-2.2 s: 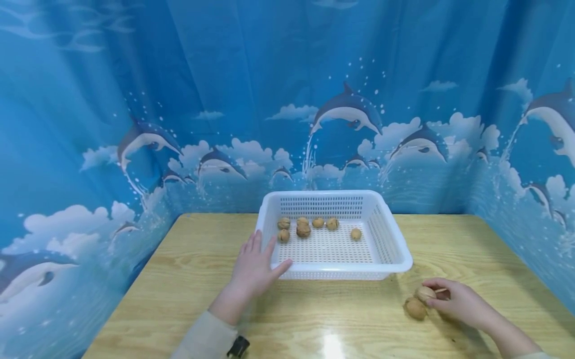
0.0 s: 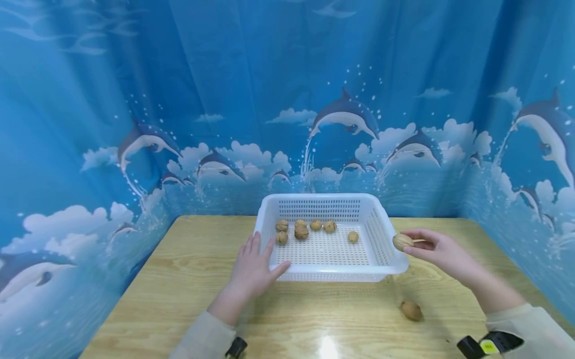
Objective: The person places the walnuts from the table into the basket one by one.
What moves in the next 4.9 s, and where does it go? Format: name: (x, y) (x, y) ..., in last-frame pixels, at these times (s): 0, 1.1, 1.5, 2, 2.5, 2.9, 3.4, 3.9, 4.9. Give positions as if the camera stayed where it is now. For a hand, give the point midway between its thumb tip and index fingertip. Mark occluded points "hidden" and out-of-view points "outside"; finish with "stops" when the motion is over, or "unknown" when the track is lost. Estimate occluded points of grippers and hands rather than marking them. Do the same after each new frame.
pale walnut: (402, 241) (349, 208) (336, 200) (327, 200) (321, 210) (318, 224) (312, 251) (312, 251) hidden
right hand: (402, 240) (348, 206) (336, 200) (326, 200) (319, 212) (318, 226) (322, 208) (346, 202) (402, 253)

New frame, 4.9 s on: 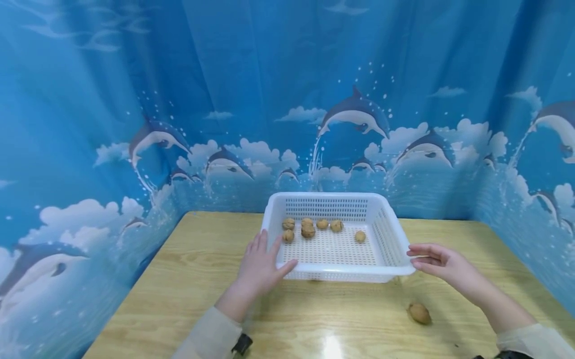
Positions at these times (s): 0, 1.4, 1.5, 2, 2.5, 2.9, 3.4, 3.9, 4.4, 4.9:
brown walnut: (419, 313) (417, 311) (417, 311) (428, 292) (436, 268) (423, 253) (402, 243) (380, 225) (361, 211) (342, 202)
right hand: (411, 255) (416, 309) (417, 309) (427, 291) (436, 266) (423, 249) (402, 239) (378, 223) (359, 207) (340, 201)

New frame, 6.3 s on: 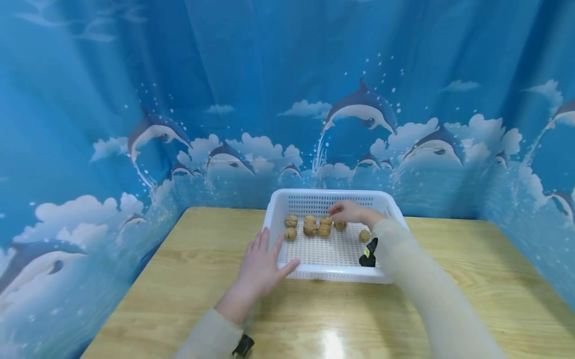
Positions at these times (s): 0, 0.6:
right hand: (329, 217) (370, 225)

